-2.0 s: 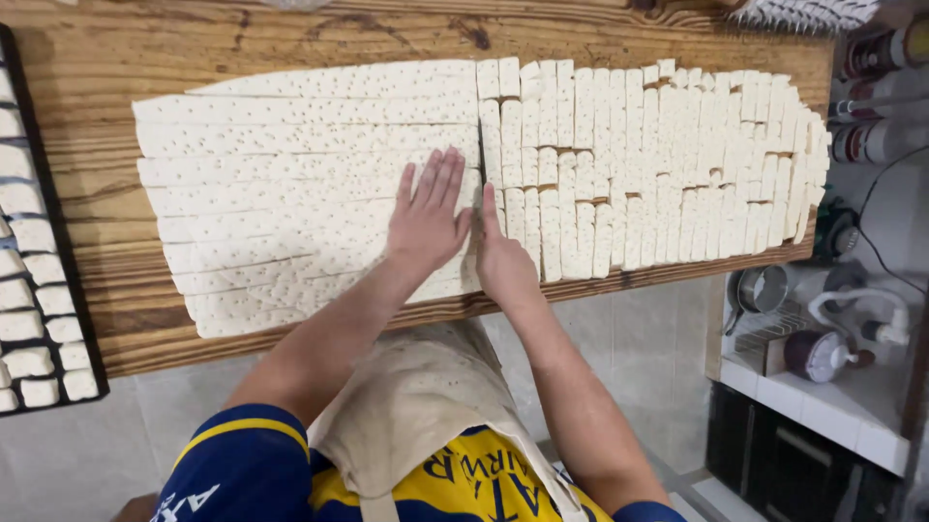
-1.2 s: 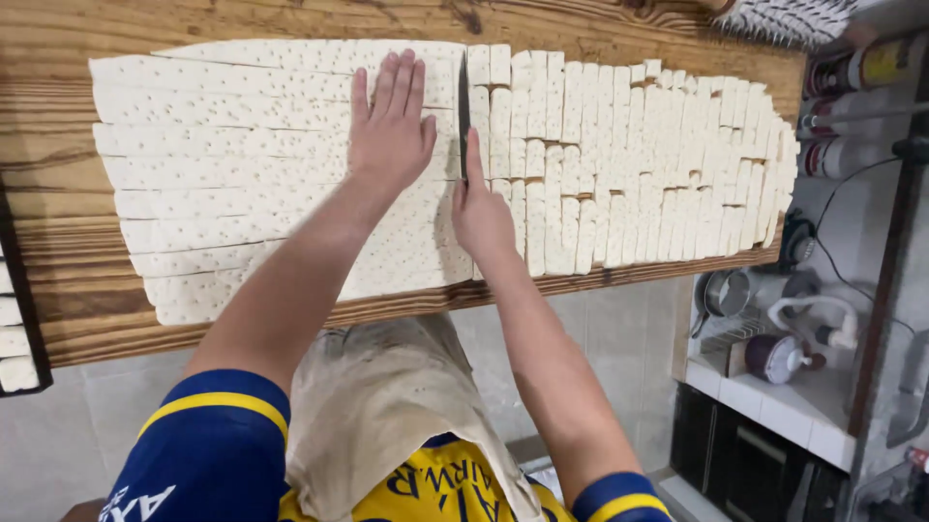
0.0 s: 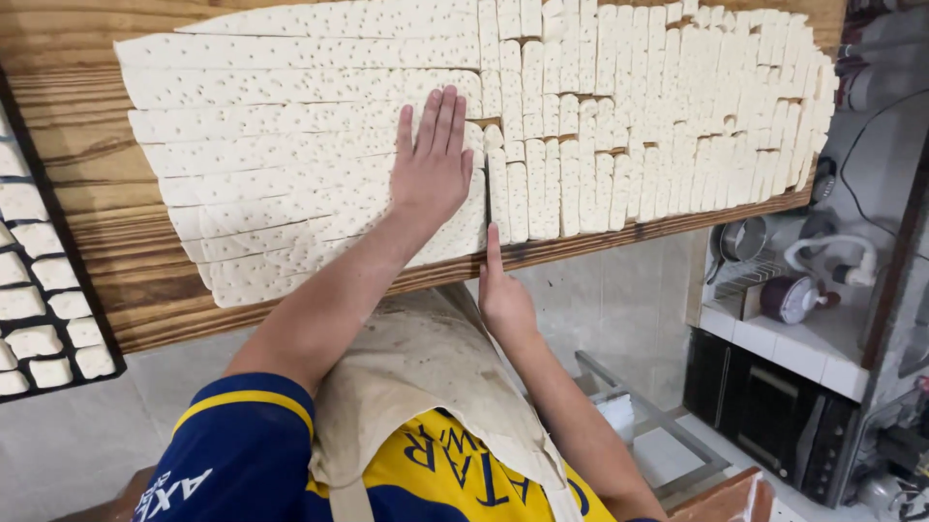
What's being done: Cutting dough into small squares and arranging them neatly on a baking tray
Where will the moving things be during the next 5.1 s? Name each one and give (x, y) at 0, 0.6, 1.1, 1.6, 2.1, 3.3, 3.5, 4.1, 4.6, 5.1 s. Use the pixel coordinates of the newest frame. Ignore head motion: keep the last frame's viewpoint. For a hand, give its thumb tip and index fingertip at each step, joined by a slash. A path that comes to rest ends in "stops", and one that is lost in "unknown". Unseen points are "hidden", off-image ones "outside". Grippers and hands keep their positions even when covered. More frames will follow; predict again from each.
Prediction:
black-handled kitchen knife: (488, 218) (527, 245) (466, 82) (456, 87) (465, 213) (439, 61) (428, 46) (426, 165) (452, 222) (450, 158)
left hand: (474, 150)/(461, 99) (475, 144)/(505, 132) (438, 61)/(420, 14) (442, 51)/outside (450, 154)/(441, 105) (424, 62)/(399, 4) (416, 60)/(397, 5) (410, 157)/(400, 106) (424, 109)/(418, 75) (406, 69)/(421, 60)
right hand: (482, 272)/(495, 227) (523, 293)/(542, 244) (461, 140)/(483, 88) (451, 161)/(467, 99) (468, 277)/(472, 224) (434, 118)/(453, 65) (412, 113)/(440, 48) (426, 248)/(435, 195) (457, 280)/(467, 223) (438, 210)/(461, 155)

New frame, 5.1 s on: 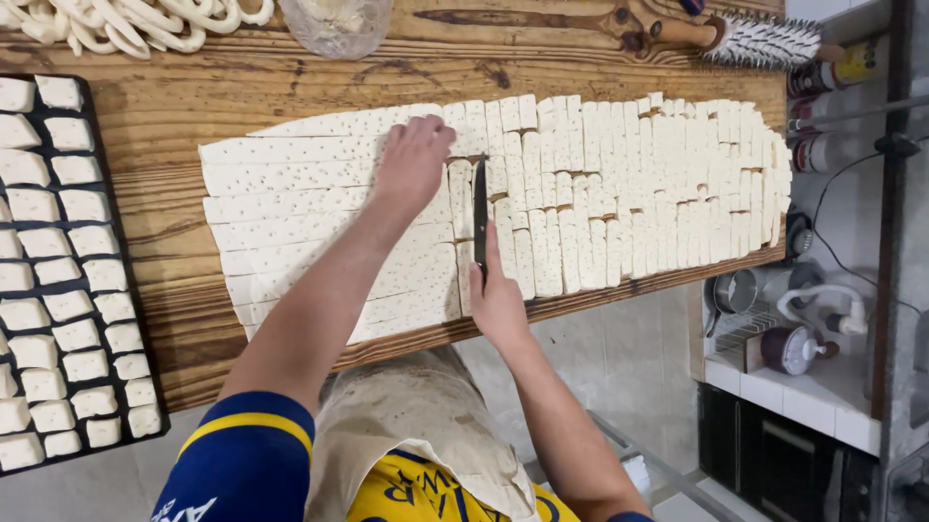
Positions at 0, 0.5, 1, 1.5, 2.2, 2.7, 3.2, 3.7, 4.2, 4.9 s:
black-handled kitchen knife: (480, 225) (425, 140) (432, 239) (448, 285) (403, 224) (413, 315) (450, 296) (411, 177) (363, 161) (385, 285)
left hand: (439, 154)/(450, 147) (419, 157)/(400, 114) (421, 240)/(416, 198) (409, 225)/(402, 184) (381, 170)/(366, 127) (392, 254)/(388, 211) (415, 182)/(413, 158) (375, 161)/(362, 120) (356, 158)/(344, 116) (370, 238)/(359, 193)
right hand: (472, 268)/(489, 222) (416, 212)/(435, 143) (438, 303)/(441, 252) (446, 329)/(455, 278) (404, 277)/(409, 221) (416, 364)/(422, 316) (449, 349)/(465, 297) (403, 232)/(418, 181) (363, 233)/(370, 174) (382, 346)/(393, 299)

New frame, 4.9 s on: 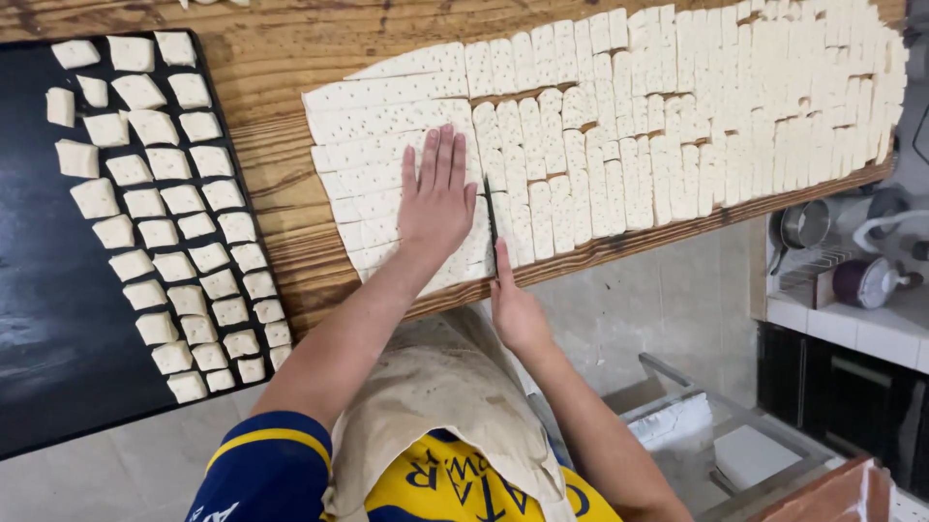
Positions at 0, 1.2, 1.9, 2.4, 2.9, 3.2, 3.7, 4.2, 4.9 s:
black-handled kitchen knife: (492, 229) (446, 175) (486, 244) (501, 218) (466, 162) (414, 98) (418, 181) (441, 268) (513, 248)
left hand: (475, 183)/(460, 139) (445, 202)/(432, 154) (442, 158)/(436, 118) (449, 115)/(451, 103) (429, 86)/(430, 49) (404, 115)/(385, 66) (407, 144)/(389, 93) (422, 193)/(403, 148) (435, 150)/(441, 146)
right hand: (494, 287)/(500, 242) (452, 238)/(456, 184) (483, 302)/(496, 247) (487, 271)/(512, 223) (458, 218)/(477, 164) (413, 160)/(419, 99) (430, 253)/(429, 190) (449, 326)/(451, 274) (497, 292)/(522, 250)

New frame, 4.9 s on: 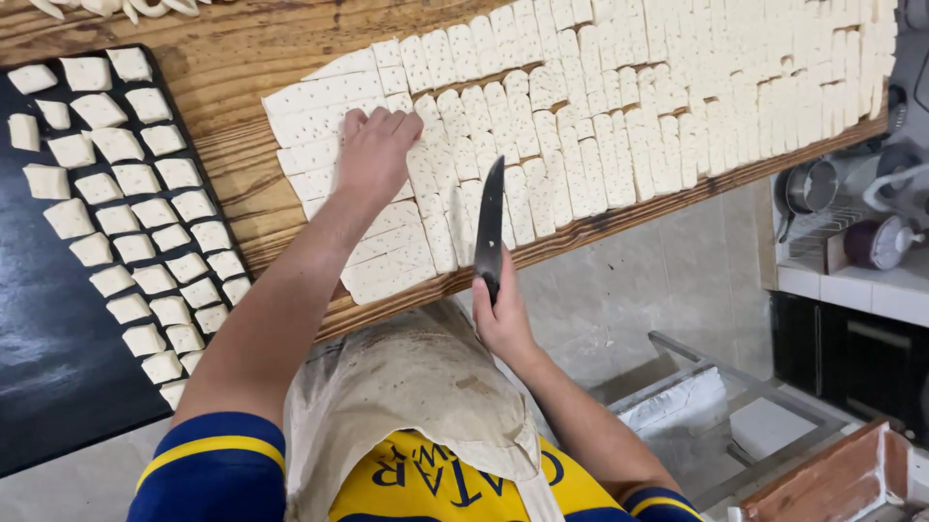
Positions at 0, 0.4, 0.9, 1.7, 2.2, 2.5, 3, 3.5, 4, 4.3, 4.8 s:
black-handled kitchen knife: (489, 239) (356, 100) (370, 176) (402, 270) (405, 271) (414, 263) (316, 90) (340, 178) (381, 263) (379, 272) (288, 121)
left hand: (406, 146)/(412, 141) (352, 127)/(324, 81) (343, 133)/(319, 86) (381, 217)/(365, 173) (364, 170)/(384, 140) (356, 144)/(392, 134) (316, 118)/(297, 68) (334, 165)/(314, 117) (349, 201)/(333, 157) (335, 210)/(317, 163) (284, 140)/(262, 92)
right hand: (477, 285)/(499, 241) (372, 174)/(367, 106) (387, 239)/(379, 176) (414, 326)/(412, 270) (423, 323)/(421, 266) (422, 314)/(431, 258) (321, 166)/(332, 103) (357, 251)/(353, 190) (386, 324)/(393, 275) (395, 331)/(395, 274) (306, 194)/(303, 126)

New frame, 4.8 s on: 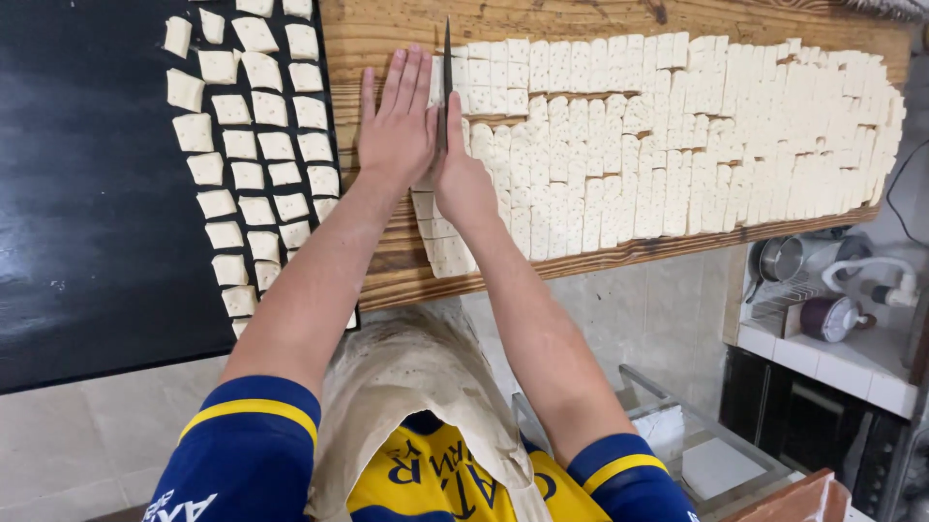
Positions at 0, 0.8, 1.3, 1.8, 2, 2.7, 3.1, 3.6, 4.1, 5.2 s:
black-handled kitchen knife: (447, 87) (453, 199) (461, 242) (481, 210) (449, 141) (424, 159) (423, 179) (440, 243) (455, 258) (504, 227)
left hand: (437, 104)/(425, 55) (445, 172)/(440, 126) (457, 246)/(436, 186) (450, 231)/(428, 175) (429, 152)/(416, 97) (414, 118)/(406, 70) (420, 170)/(414, 125) (424, 191)/(421, 146) (433, 207)/(426, 162) (440, 257)/(431, 244)
right hand: (439, 159)/(458, 96) (454, 262)/(461, 206) (460, 299)/(468, 248) (466, 257)/(488, 205) (441, 196)/(464, 146) (429, 220)/(435, 154) (434, 251)/(431, 182) (441, 304)/(447, 242) (455, 316)/(474, 258) (545, 262)/(508, 224)

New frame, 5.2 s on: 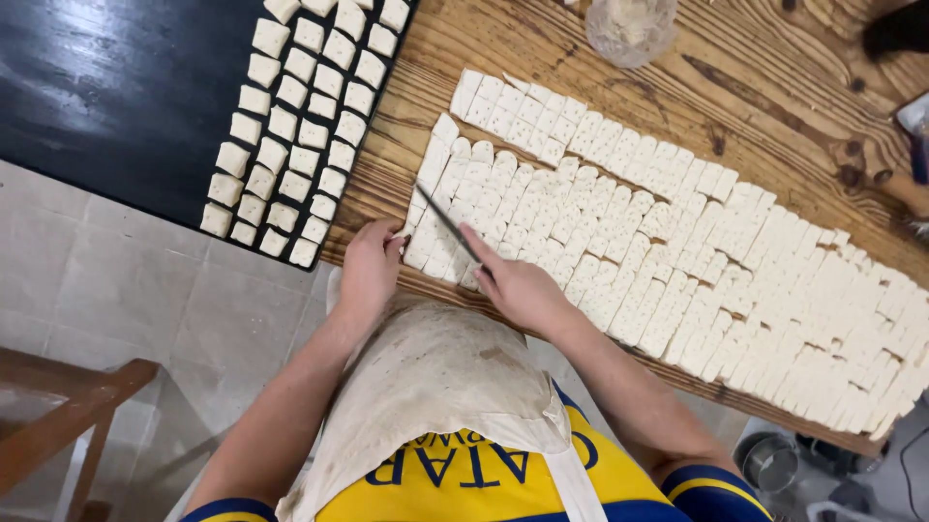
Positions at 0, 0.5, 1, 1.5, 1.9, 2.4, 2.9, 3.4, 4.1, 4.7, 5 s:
black-handled kitchen knife: (453, 229) (437, 243) (461, 214) (605, 206) (675, 153) (695, 63) (697, 75) stops
small dough scrap: (399, 236) (391, 256) (411, 244) (379, 188) (408, 101) outside stops
small triangular dough piece: (515, 81) (515, 81) (515, 81) (515, 81) (515, 81) (515, 81) (531, 80) (564, 44) outside outside outside
left hand: (402, 243)/(399, 228) (384, 258)/(386, 252) (410, 248)/(404, 243) (389, 190)/(384, 185) (462, 35)/outside (342, 252)/(348, 231) (321, 272)/(328, 254) (297, 305)/(304, 285) (241, 225)/(228, 198) outside outside
right hand: (477, 282)/(461, 231) (472, 280)/(441, 240) (491, 270)/(473, 217) (588, 256)/(620, 212) (662, 193)/(693, 161) (676, 85)/(716, 42) (525, 83)/(524, 72) (553, 38)/(550, 26) outside outside outside

